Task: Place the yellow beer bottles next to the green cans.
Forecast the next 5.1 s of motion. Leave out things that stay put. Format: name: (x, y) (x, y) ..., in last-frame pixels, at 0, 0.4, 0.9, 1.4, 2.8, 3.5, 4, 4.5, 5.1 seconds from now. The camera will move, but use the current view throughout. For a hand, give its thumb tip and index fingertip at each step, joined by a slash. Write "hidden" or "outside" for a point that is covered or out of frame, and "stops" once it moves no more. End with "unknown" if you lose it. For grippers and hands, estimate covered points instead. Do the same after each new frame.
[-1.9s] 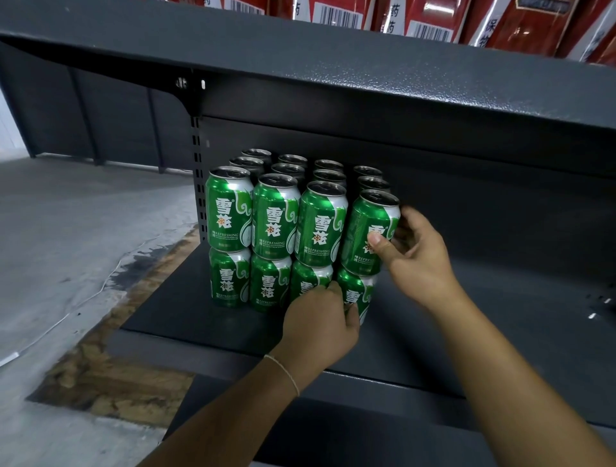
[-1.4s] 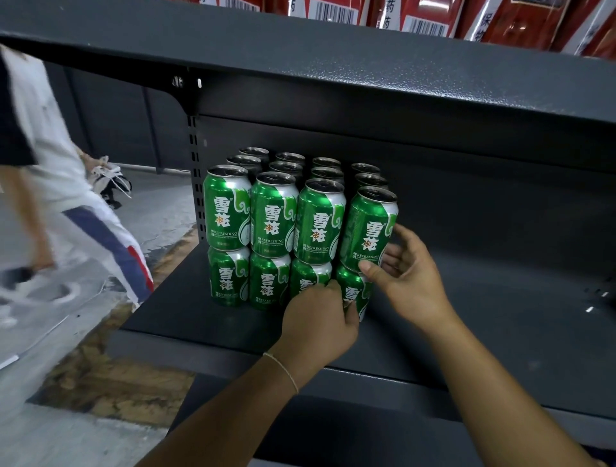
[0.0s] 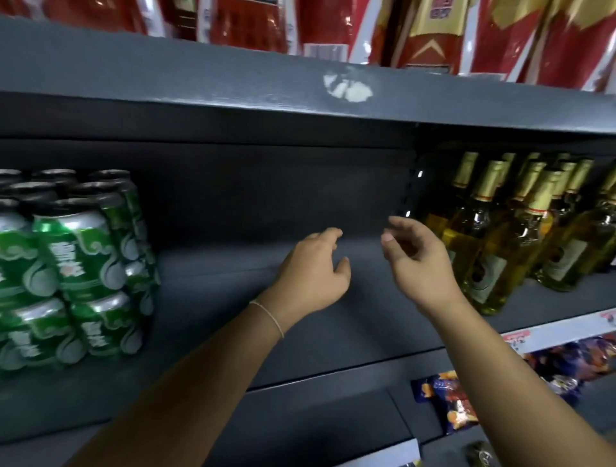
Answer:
yellow beer bottle: (510, 248) (510, 248) (515, 248) (512, 258) (232, 237) (207, 226) (206, 225) (207, 223) (204, 220)
left hand: (347, 255)/(341, 223) (428, 257)/(420, 229) (458, 268)/(451, 241) (433, 272)/(426, 245) (239, 295)/(223, 268) (229, 273)/(200, 262) (223, 276)/(199, 265) (214, 282)/(189, 260) (207, 280)/(196, 268)
right hand: (383, 235)/(386, 218) (499, 220)/(514, 205) (487, 249)/(544, 227) (483, 261)/(533, 231) (224, 261)/(237, 223) (207, 258)/(214, 229) (208, 255)/(219, 234) (209, 254)/(219, 237) (207, 254)/(215, 237)

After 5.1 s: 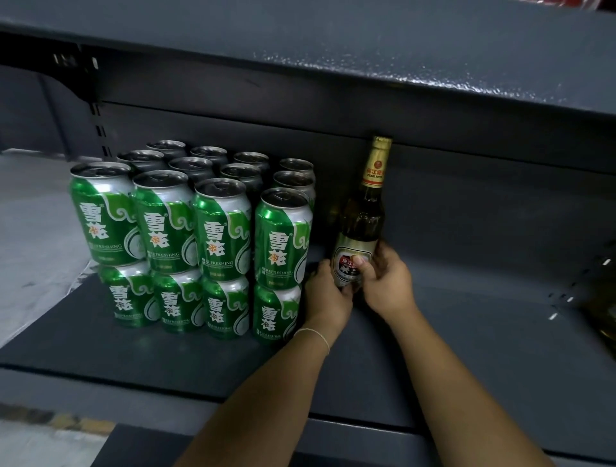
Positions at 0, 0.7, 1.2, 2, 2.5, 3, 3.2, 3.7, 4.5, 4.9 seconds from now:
yellow beer bottle: outside outside outside outside outside outside (603, 305) (475, 283) (368, 264) (369, 254)
left hand: (348, 284)/(339, 268) (356, 291)/(341, 276) (440, 284)/(440, 264) outside outside outside outside/(595, 315) (507, 337)/(460, 283) (382, 316)/(362, 271) (375, 344)/(350, 295)
right hand: (357, 258)/(365, 241) (363, 257)/(368, 241) (497, 263)/(493, 245) outside outside outside outside (506, 230)/(532, 236) (371, 274)/(381, 232) (377, 283)/(391, 240)

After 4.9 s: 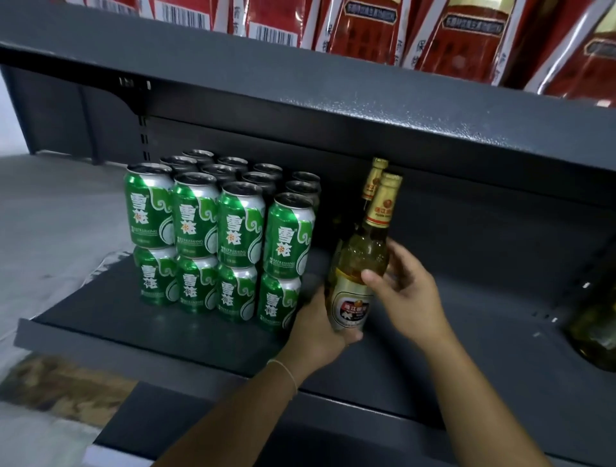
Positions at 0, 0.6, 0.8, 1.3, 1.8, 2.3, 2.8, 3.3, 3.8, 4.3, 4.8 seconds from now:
yellow beer bottle: (364, 258) (358, 255) (359, 253) (358, 250) (358, 249) (357, 248) (359, 249) (353, 252) stops
left hand: (363, 336)/(345, 293) (349, 332)/(336, 298) (345, 329)/(322, 286) (338, 321)/(317, 276) (336, 320)/(317, 277) (338, 320)/(319, 278) (342, 323)/(327, 287) (384, 315)/(385, 327) (614, 325)/(583, 344) outside outside
right hand: (367, 280)/(382, 245) (356, 309)/(362, 286) (355, 309)/(361, 288) (353, 302)/(357, 288) (351, 300)/(357, 284) (351, 300)/(357, 284) (355, 300)/(359, 288) (418, 294)/(412, 293) outside outside outside

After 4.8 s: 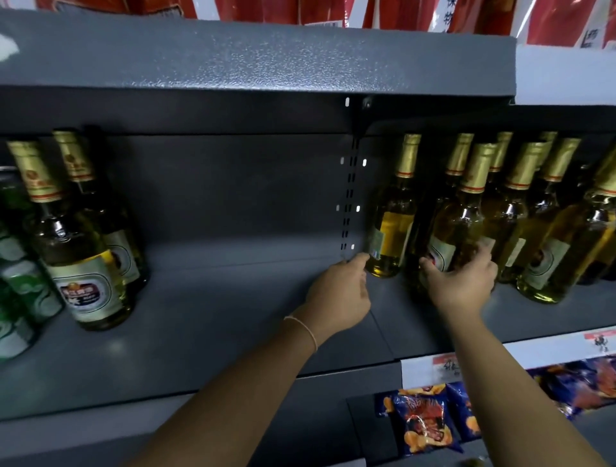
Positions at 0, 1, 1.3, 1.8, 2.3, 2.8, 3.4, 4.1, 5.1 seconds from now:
yellow beer bottle: (454, 227) (263, 252) (180, 262) (75, 277) (57, 277) (65, 273) (64, 271) (29, 274) (26, 282)
left hand: (361, 275)/(370, 251) (200, 317)/(210, 283) (106, 334)/(133, 295) (12, 354)/(53, 310) (5, 366)/(41, 317) (10, 367)/(45, 320) (24, 365)/(44, 316) outside (313, 248)/(316, 234)
right hand: (422, 257)/(476, 243) (237, 306)/(258, 264) (156, 328)/(180, 277) (44, 357)/(68, 299) (39, 354)/(61, 294) (45, 372)/(76, 311) (44, 367)/(69, 311) (70, 352)/(108, 296) (368, 249)/(394, 230)

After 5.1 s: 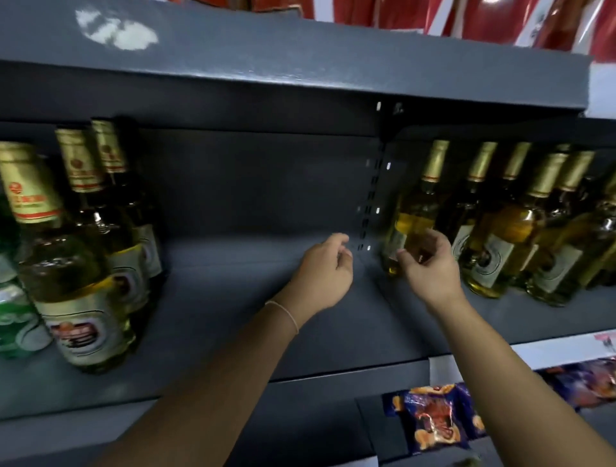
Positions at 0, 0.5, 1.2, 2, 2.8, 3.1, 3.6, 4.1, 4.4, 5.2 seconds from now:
yellow beer bottle: (415, 214) (413, 215) (394, 222) (281, 226) (204, 219) (201, 220) (192, 215) (189, 212) (190, 212) (185, 216)
left hand: (347, 247)/(347, 233) (356, 249)/(351, 235) (341, 264)/(334, 242) (249, 292)/(246, 272) (194, 299)/(193, 275) (194, 302)/(173, 266) (188, 304)/(173, 264) (189, 306)/(174, 264) (192, 307)/(175, 265) (205, 288)/(208, 268)
right hand: (396, 249)/(420, 232) (398, 242)/(428, 224) (372, 251)/(395, 230) (242, 257)/(278, 234) (162, 249)/(217, 232) (195, 268)/(202, 244) (184, 261)/(207, 235) (192, 263)/(203, 243) (192, 261)/(206, 242) (228, 249)/(238, 238)

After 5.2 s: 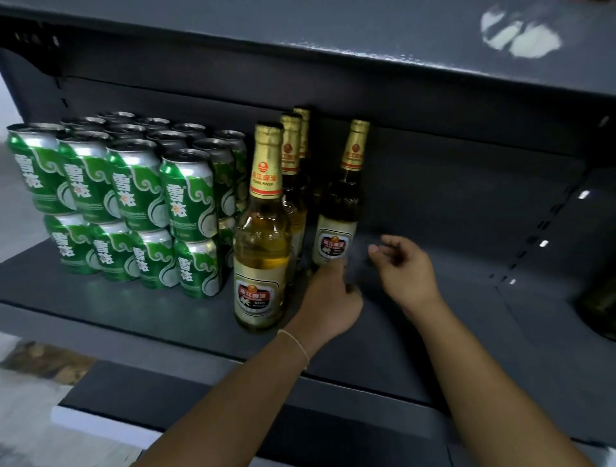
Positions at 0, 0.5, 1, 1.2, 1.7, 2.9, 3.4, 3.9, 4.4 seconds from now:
yellow beer bottle: outside outside outside outside outside (500, 270) (396, 245) (350, 237) (348, 234)
left hand: (350, 283)/(352, 264) (537, 282)/(533, 262) outside outside outside (422, 288)/(423, 255) (349, 299)/(353, 264) (318, 319)/(320, 277) (318, 323)/(306, 273)
right hand: (371, 249)/(380, 239) (574, 280)/(572, 279) outside outside outside (465, 303)/(506, 270) (365, 289)/(392, 249) (333, 280)/(352, 238) (334, 298)/(351, 263)

